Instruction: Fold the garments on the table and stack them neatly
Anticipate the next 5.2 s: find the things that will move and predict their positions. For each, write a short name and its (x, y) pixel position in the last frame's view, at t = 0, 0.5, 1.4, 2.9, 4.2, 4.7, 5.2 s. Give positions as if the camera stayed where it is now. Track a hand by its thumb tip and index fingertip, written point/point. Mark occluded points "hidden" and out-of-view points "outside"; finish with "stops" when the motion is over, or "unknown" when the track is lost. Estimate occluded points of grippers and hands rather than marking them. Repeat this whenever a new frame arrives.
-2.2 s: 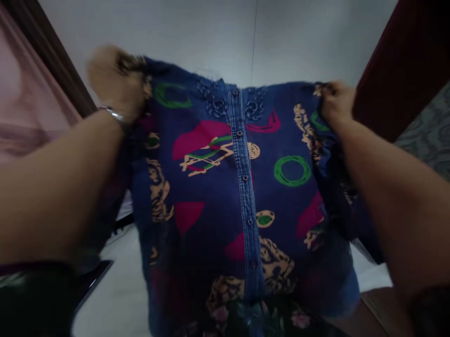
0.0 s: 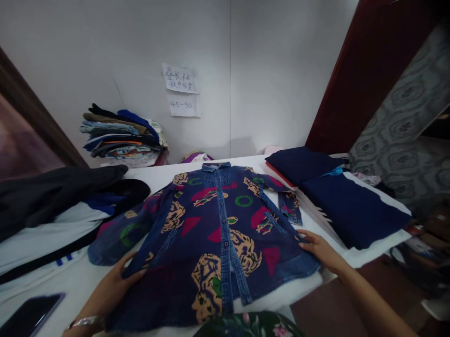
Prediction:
navy patterned shirt with denim trim: (219, 236) (220, 231) (212, 229) (204, 234) (201, 235) (207, 231) (201, 223)
left hand: (145, 263)/(141, 251) (154, 263)/(153, 251) (237, 211)/(243, 216) (178, 166)/(180, 162) (238, 242)/(240, 239) (225, 195)/(224, 195) (223, 202)/(222, 196)
right hand: (299, 243)/(293, 230) (293, 211)/(297, 204) (248, 240)/(241, 231) (236, 234)/(230, 221) (232, 197)/(232, 194) (235, 175)/(241, 173) (226, 172)/(232, 166)

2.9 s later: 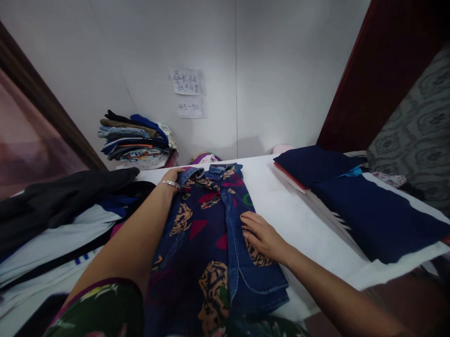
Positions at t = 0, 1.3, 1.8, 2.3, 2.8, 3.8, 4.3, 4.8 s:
navy patterned shirt with denim trim: (211, 239) (208, 238) (215, 234) (209, 225) (207, 227) (207, 226) (208, 226) (209, 229)
left hand: (185, 168)/(187, 164) (246, 249)/(248, 245) (232, 198)/(232, 197) (230, 204)/(230, 198) (223, 197)/(222, 194) (227, 198)/(226, 190) (232, 203)/(226, 195) (231, 203)/(227, 195)
right hand: (244, 240)/(237, 225) (240, 199)/(240, 196) (243, 177)/(248, 174) (234, 173)/(239, 166) (237, 173)/(241, 166) (231, 176)/(233, 169) (226, 182)/(230, 175) (232, 202)/(234, 192)

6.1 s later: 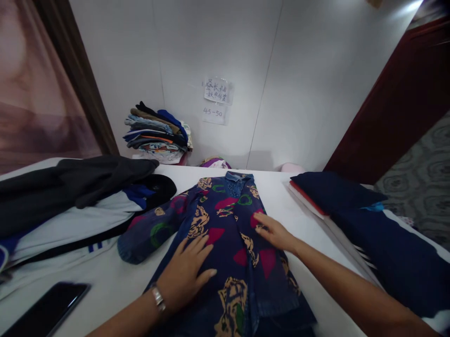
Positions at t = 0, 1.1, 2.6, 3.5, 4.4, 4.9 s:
navy patterned shirt with denim trim: (225, 245) (224, 244) (223, 271) (234, 262) (252, 253) (252, 251)
left hand: (210, 271)/(214, 247) (215, 282)/(220, 255) (184, 177)/(189, 163) (173, 280)/(172, 265) (254, 276)/(252, 258) outside/(255, 309)
right hand: (257, 230)/(251, 216) (242, 189)/(244, 186) (230, 207)/(227, 192) (244, 144)/(241, 141) (278, 156)/(277, 153) (235, 265)/(226, 259)

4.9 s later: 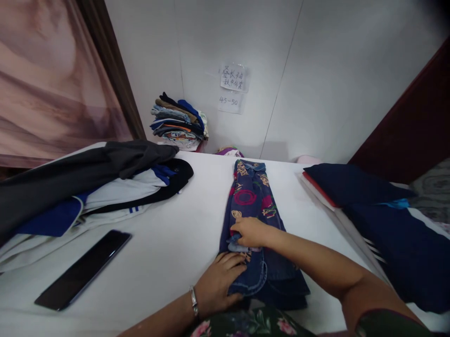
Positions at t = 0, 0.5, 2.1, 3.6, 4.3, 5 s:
navy patterned shirt with denim trim: (255, 227) (256, 227) (250, 217) (248, 223) (247, 220) (254, 229)
left hand: (245, 302)/(253, 271) (231, 224)/(234, 223) (242, 169)/(239, 166) unknown
right hand: (239, 237)/(232, 232) (239, 259)/(229, 240) (261, 205)/(258, 203) (240, 207)/(243, 196) (240, 207)/(242, 196) (266, 220)/(269, 207)

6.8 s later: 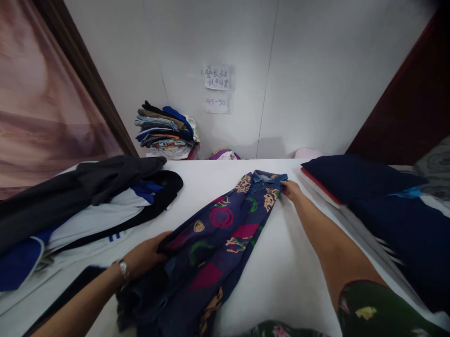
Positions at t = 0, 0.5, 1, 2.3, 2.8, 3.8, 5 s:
navy patterned shirt with denim trim: (214, 239) (244, 252) (244, 252) (265, 250) (262, 251) (244, 255) (238, 250)
left hand: (166, 256)/(178, 235) (198, 231)/(204, 216) (202, 226)/(195, 224) (194, 253)/(192, 237) (183, 276)/(185, 266) (180, 234)/(165, 222) (203, 242)/(198, 226)
right hand: (279, 181)/(280, 181) (357, 240)/(362, 234) (293, 204)/(290, 196) (250, 257)/(244, 236) (250, 254)/(239, 240) (213, 274)/(211, 247) (283, 209)/(288, 201)

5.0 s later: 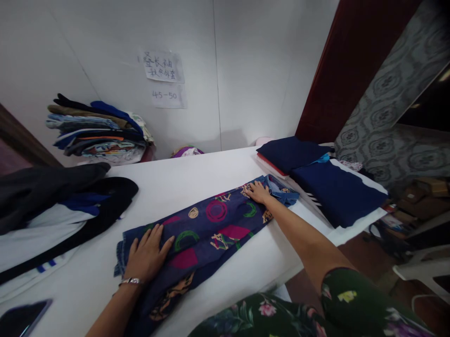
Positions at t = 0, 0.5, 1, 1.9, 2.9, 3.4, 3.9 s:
navy patterned shirt with denim trim: (207, 236) (204, 237) (207, 238) (209, 232) (217, 225) (236, 218) (238, 210)
right hand: (243, 190)/(248, 184) (224, 210)/(225, 200) (211, 229)/(209, 215) (178, 243)/(173, 225) (179, 206)/(164, 208) unknown

